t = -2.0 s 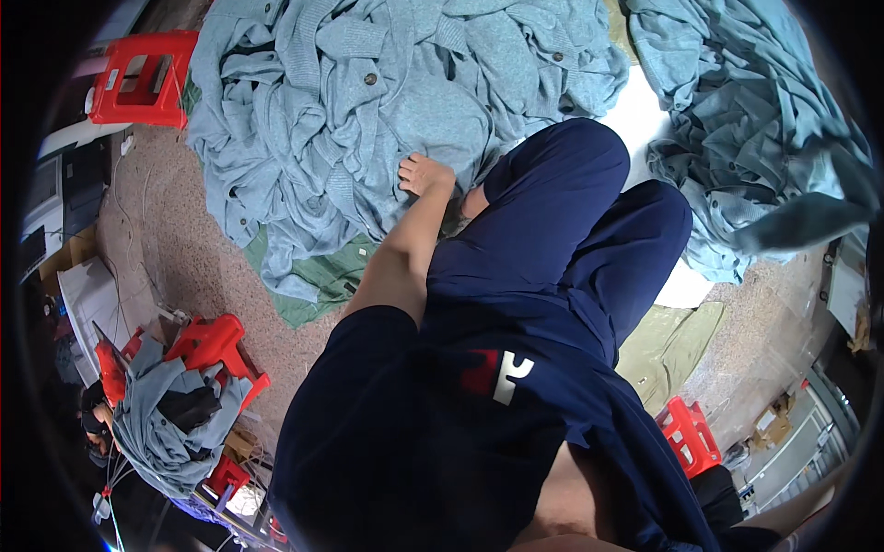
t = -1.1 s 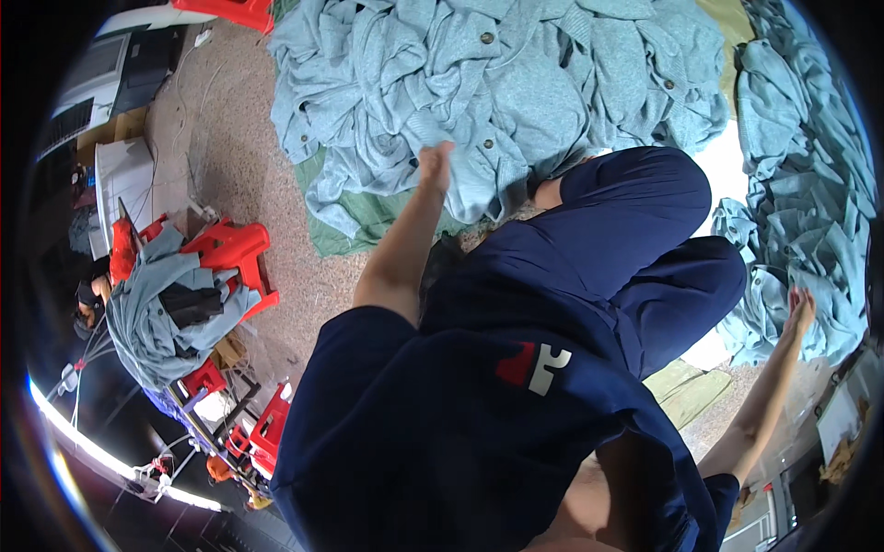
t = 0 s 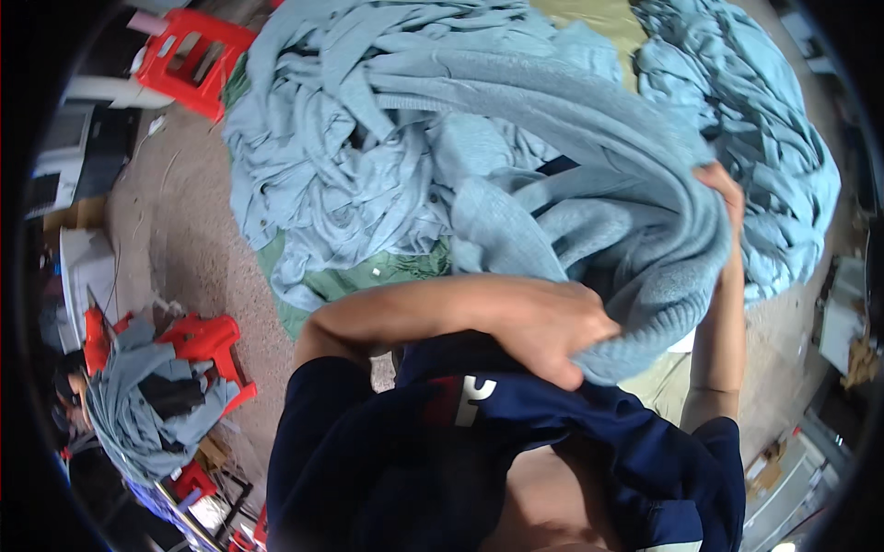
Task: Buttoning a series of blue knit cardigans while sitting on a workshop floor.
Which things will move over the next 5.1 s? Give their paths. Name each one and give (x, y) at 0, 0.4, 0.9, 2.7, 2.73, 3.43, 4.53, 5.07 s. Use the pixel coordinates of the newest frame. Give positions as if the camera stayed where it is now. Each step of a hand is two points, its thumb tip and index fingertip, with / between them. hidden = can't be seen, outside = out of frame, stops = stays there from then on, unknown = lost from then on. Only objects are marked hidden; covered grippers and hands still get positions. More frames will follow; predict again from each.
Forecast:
blue knit cardigan: (622, 207) (707, 304) (619, 288) (619, 234) (622, 236) (627, 235) (597, 209) (640, 215)
left hand: (568, 373)/(574, 345) (544, 363)/(586, 345) (482, 328)/(504, 312) (594, 310)/(611, 311) (599, 327)/(613, 328) (487, 21)/(496, 3) (483, 98)/(487, 88) (544, 188)/(543, 172)
right hand: (698, 175)/(693, 173) (757, 383)/(752, 346) (683, 287)/(682, 287) (662, 239)/(678, 234) (669, 230)/(681, 227) (680, 362)/(691, 362) (616, 295)/(631, 285) (724, 275)/(732, 255)

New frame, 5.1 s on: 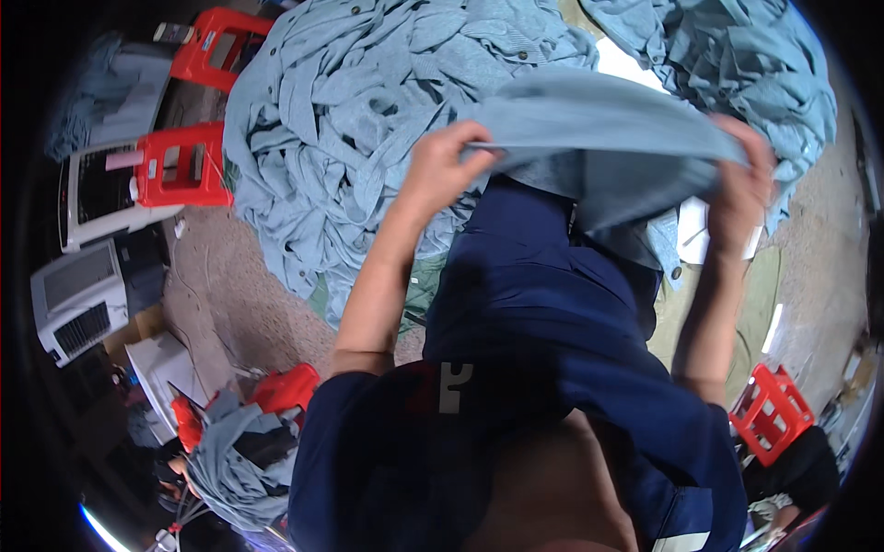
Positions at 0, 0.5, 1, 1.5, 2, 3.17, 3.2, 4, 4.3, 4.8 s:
blue knit cardigan: (601, 131) (596, 163) (587, 159) (594, 142) (625, 140) (601, 143) (602, 144) (581, 173) (604, 149) (604, 149)
left hand: (493, 150)/(487, 135) (449, 182)/(451, 167) (473, 193)/(464, 180) (531, 168)/(521, 169) (531, 171)/(533, 168) (537, 207)/(531, 190) (538, 207)/(531, 192) (452, 222)/(456, 210) (413, 155)/(413, 173) (456, 110)/(466, 100)
right hand: (723, 158)/(722, 130) (831, 345)/(834, 337) (823, 299)/(823, 281) (601, 255)/(586, 240) (570, 202)/(557, 183) (555, 205)/(559, 192) (556, 205)/(561, 193) (613, 249)/(596, 199) (647, 165)/(630, 158) (603, 115)/(583, 93)

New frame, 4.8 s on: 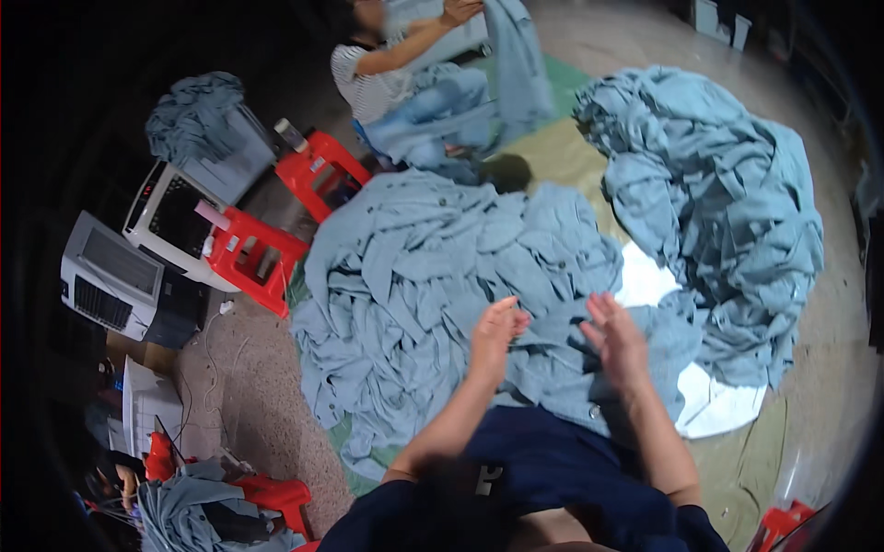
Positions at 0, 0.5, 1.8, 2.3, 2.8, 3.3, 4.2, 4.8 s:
blue knit cardigan: (587, 366) (587, 366) (587, 366) (587, 366) (587, 366) (587, 366) (593, 357) (613, 350)
left hand: (505, 308)/(513, 300) (522, 277)/(540, 273) (609, 374)/(605, 366) (610, 377)/(600, 373) (608, 363)/(601, 359) (574, 334)/(573, 343) (515, 393)/(513, 383) (545, 342)/(545, 340)
right hand: (611, 316)/(600, 298) (528, 312)/(536, 277) (654, 334)/(658, 327) (652, 333)/(656, 327) (653, 330)/(655, 323) (675, 331)/(672, 337) (604, 415)/(605, 403) (710, 358)/(714, 344)

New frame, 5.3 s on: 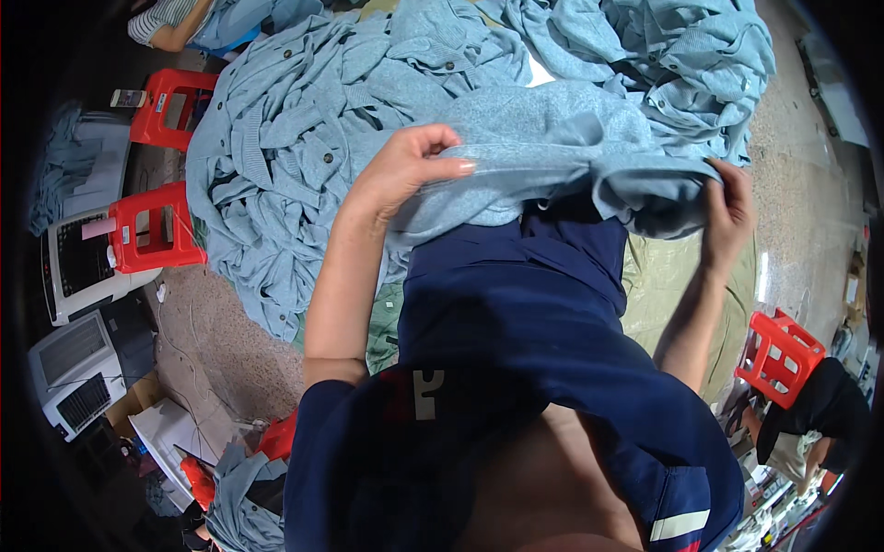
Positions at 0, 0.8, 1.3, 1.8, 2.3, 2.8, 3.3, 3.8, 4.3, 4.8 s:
blue knit cardigan: (546, 152) (518, 119) (520, 117) (523, 148) (538, 138) (518, 125) (528, 124) (522, 147) (537, 136) (525, 128)
left hand: (475, 166)/(468, 160) (497, 204)/(497, 177) (503, 195)/(489, 181) (426, 210)/(413, 209) (422, 187)/(434, 167) (513, 204)/(507, 182) (501, 221)/(484, 205) (441, 218)/(432, 210) (506, 200)/(509, 198) (505, 194)/(510, 182)
right hand: (717, 184)/(718, 167) (513, 200)/(504, 178) (521, 185)/(527, 175) (609, 194)/(600, 169) (632, 199)/(623, 174) (528, 206)/(521, 194) (522, 213)/(529, 204) (607, 215)/(598, 192) (573, 229)/(571, 216) (537, 221)/(533, 206)

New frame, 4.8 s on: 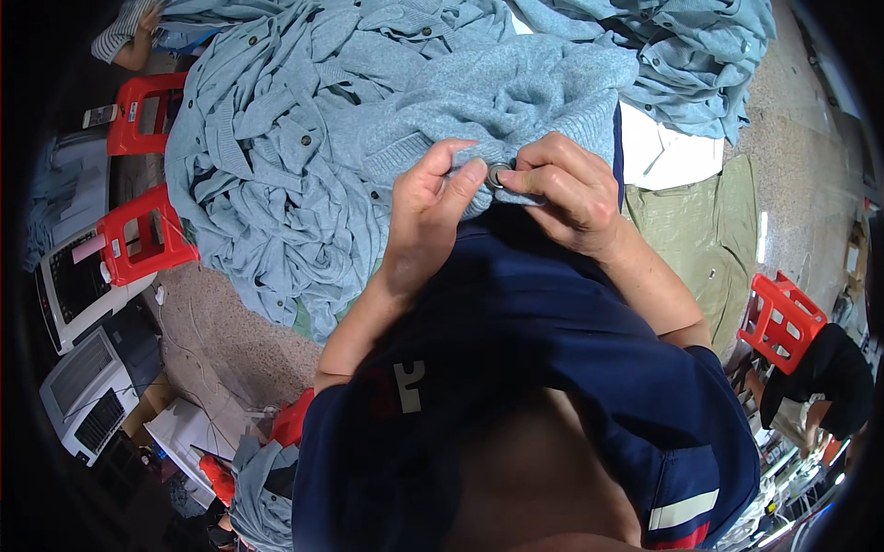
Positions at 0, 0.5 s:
left hand: (484, 168)/(489, 154) (496, 197)/(488, 176)
right hand: (523, 194)/(516, 180) (503, 192)/(504, 163)

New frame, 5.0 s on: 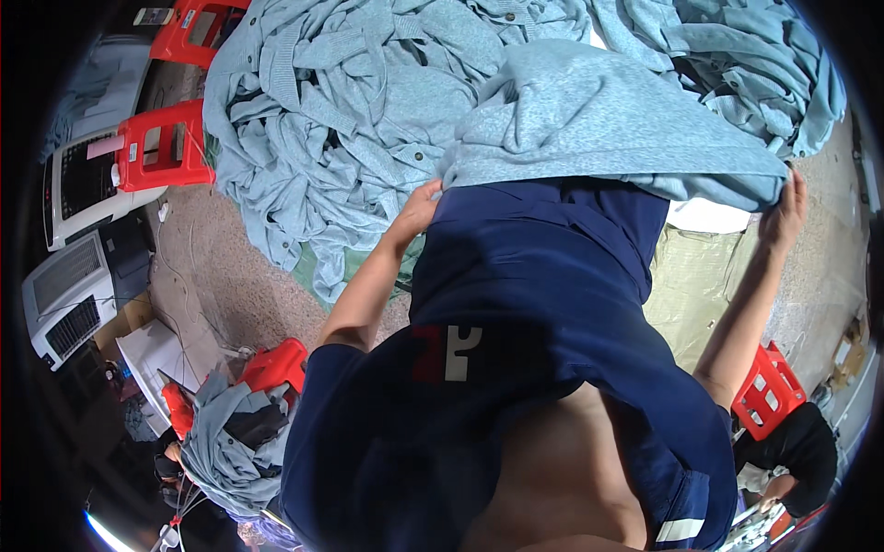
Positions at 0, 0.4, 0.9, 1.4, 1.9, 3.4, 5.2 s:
blue knit cardigan: (587, 124) (573, 124) (606, 112) (591, 106) (590, 125) (570, 126) (688, 354)
left hand: (450, 207)/(457, 192) (445, 72)/(448, 69) (461, 133)/(459, 110) (433, 69)/(443, 50) (536, 107)/(534, 106) (527, 159)/(534, 138) (786, 179)/(834, 183)

